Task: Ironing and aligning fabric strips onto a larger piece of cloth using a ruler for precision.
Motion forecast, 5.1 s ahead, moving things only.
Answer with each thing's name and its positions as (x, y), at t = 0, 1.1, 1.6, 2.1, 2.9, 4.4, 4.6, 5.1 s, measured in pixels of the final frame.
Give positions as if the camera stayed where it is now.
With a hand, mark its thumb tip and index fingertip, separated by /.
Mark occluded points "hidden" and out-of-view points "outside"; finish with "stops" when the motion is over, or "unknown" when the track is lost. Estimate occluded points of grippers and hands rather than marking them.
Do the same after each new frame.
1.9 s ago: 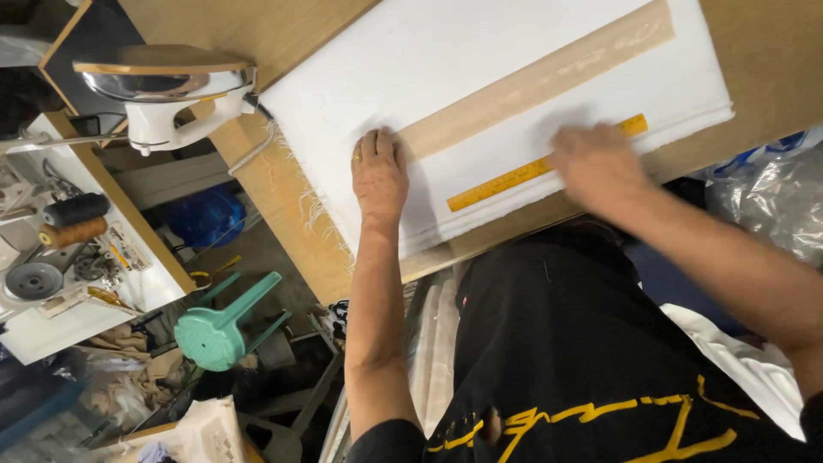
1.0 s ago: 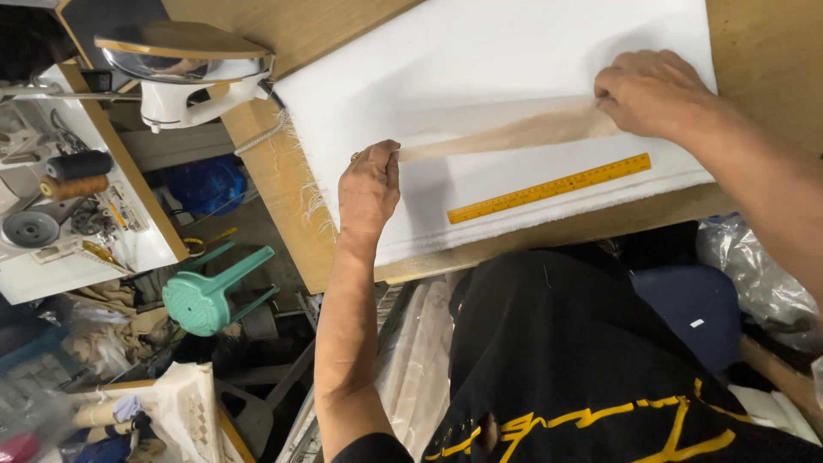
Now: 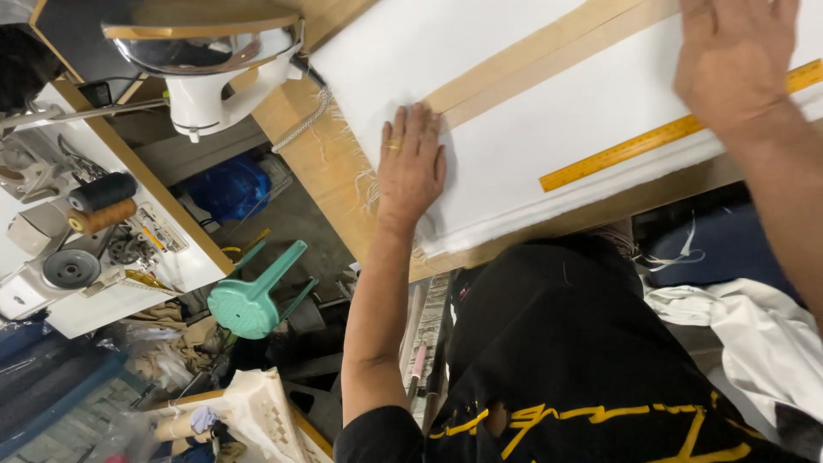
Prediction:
chrome and white clothes iron: (208, 58) (395, 136) (411, 138) (437, 123) (492, 83) outside outside outside
yellow ruler: (679, 129) (679, 129) (679, 129) (679, 129) (679, 129) (679, 129) (684, 120) outside
narrow folded beige fabric strip: (553, 50) (498, 80) (530, 66) (573, 45) outside stops
left hand: (433, 146)/(430, 115) (397, 160)/(369, 148) (429, 167)/(386, 153) (454, 149)/(408, 136) (510, 115)/(460, 98) outside outside outside

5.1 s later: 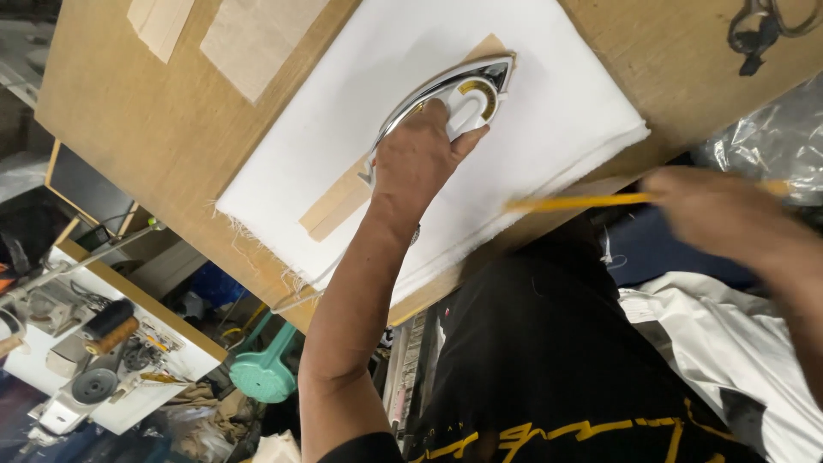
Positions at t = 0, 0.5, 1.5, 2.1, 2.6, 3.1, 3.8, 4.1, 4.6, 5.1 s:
chrome and white clothes iron: (446, 111) (418, 138) (323, 250) (303, 277) (282, 295) (199, 261) (153, 244) stops
yellow ruler: (646, 198) (591, 52) (473, 91) (415, 139) (397, 154) (374, 183) (372, 193) (385, 233) stops
narrow folded beige fabric strip: (352, 188) (352, 188) (352, 188) (352, 188) (352, 188) (352, 188) (352, 188) (352, 188) (363, 175) (384, 150)
left hand: (484, 133)/(432, 129) (455, 158)/(408, 160) (333, 266)/(315, 278) (313, 295)/(292, 299) (292, 314)/(268, 318) (182, 291)/(170, 297) (165, 269)/(159, 262) (199, 286)/(183, 281) (326, 253)/(320, 238) (379, 194)/(407, 179)
right hand: (679, 201)/(656, 205) (599, 80)/(590, 46) (455, 140)/(456, 97) (399, 185)/(396, 148) (387, 194)/(379, 163) (351, 228)/(352, 193) (361, 242)/(356, 209) (384, 259)/(376, 236) (513, 56)/(534, 38) (469, 72)/(501, 79)

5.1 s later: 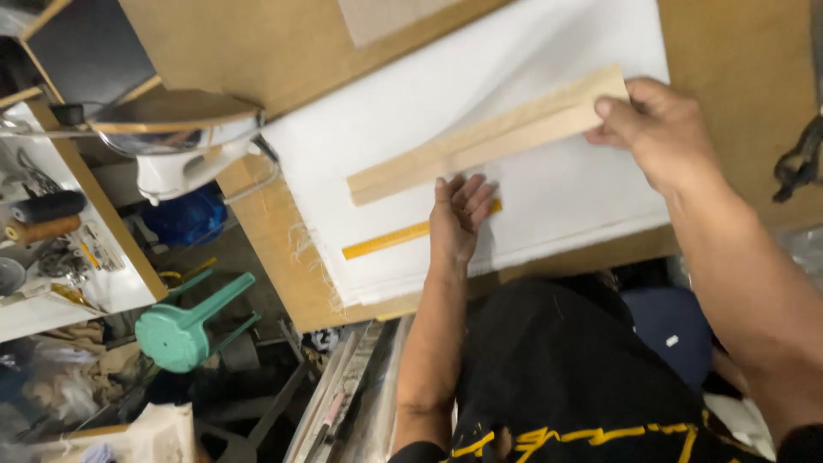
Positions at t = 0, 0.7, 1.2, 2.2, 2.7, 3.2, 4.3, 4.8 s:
yellow ruler: (422, 229) (422, 229) (422, 229) (422, 229) (430, 217) (451, 223) outside outside
narrow folded beige fabric strip: (489, 138) outside outside stops
wide beige fabric strip: (392, 15) (392, 15) (392, 15) (392, 15) outside hidden (588, 95) (457, 180)
left hand: (437, 182)/(462, 180) outside outside unknown
right hand: (598, 102)/(628, 117) outside outside outside outside unknown

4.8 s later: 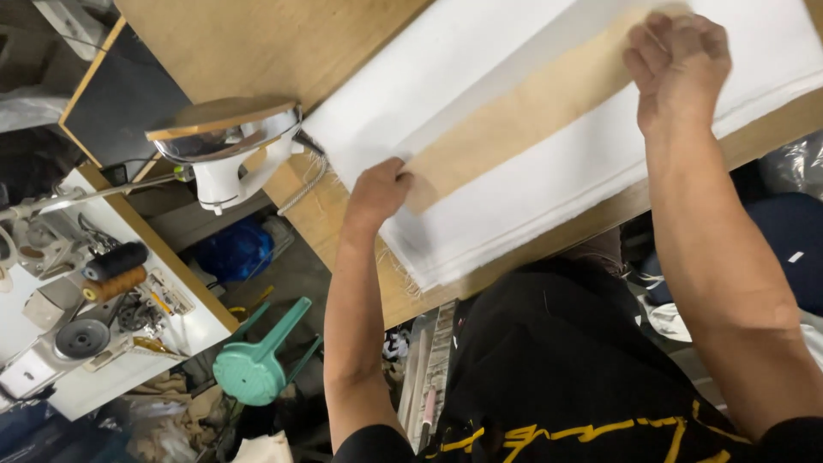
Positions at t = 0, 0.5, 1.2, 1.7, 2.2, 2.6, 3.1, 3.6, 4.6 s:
chrome and white clothes iron: (229, 148) (232, 147) (408, 205) (481, 161) (595, 84) (666, 12) (607, 75) (608, 37) (468, 155)
wide beige fabric strip: (530, 113) (515, 106) (518, 91) stops
left hand: (404, 176)/(404, 186) (282, 174)/(255, 178) (416, 228)/(385, 203) (501, 186)/(459, 179) (629, 101)/(572, 105) (706, 17)/(632, 37) (639, 90)/(584, 91) (644, 18)/(588, 58) (479, 144)/(458, 176)
right hand: (682, 28)/(691, 27) (499, 146)/(519, 92) (546, 106)/(576, 61) (618, 63)/(634, 15) (714, 59)/(738, 9) (725, 95)/(737, 55) (711, 98)/(727, 55) (726, 95)/(736, 54) (722, 98)/(734, 53)

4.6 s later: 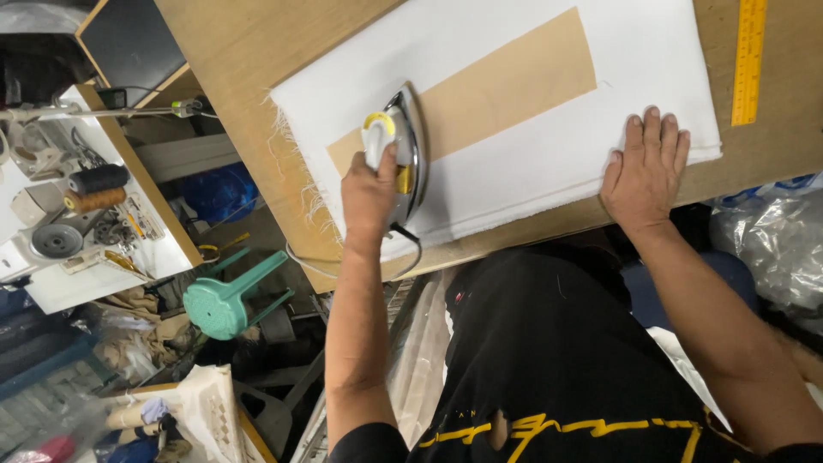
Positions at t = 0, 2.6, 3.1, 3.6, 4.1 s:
chrome and white clothes iron: (392, 154) (323, 177) (365, 165) (485, 122) (572, 79)
left hand: (394, 148)/(381, 171) (330, 196)/(312, 183) (375, 189)/(352, 170) (503, 143)/(463, 132) (607, 98)/(554, 97)

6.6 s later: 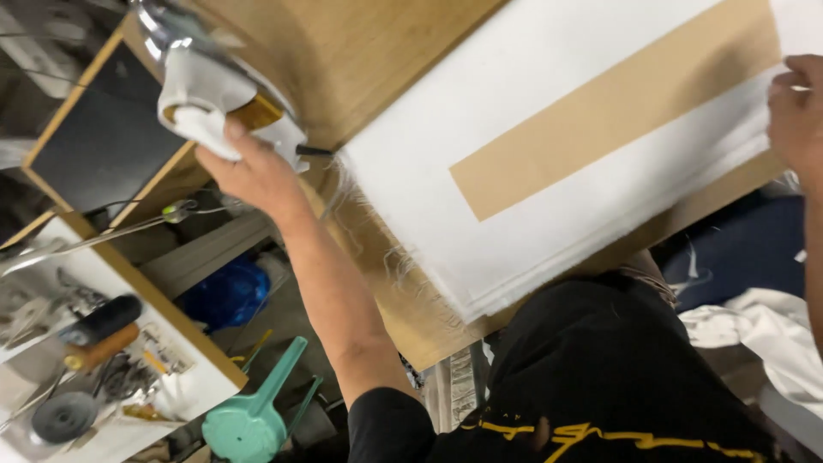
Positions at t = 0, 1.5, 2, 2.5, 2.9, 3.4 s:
chrome and white clothes iron: (216, 84) (269, 182) (269, 182) (310, 154) (514, 149) (687, 26)
wide beige fabric strip: (617, 105) (654, 140) (594, 95) (648, 71) stops
left hand: (229, 124)/(224, 131) (477, 229)/(489, 223) (380, 208)/(347, 220) (328, 186)/(312, 188) (532, 168)/(491, 182) (710, 37)/(652, 38)
right hand: (780, 88)/(784, 62) (788, 62)/(771, 61) (683, 4)/(676, 10) unknown

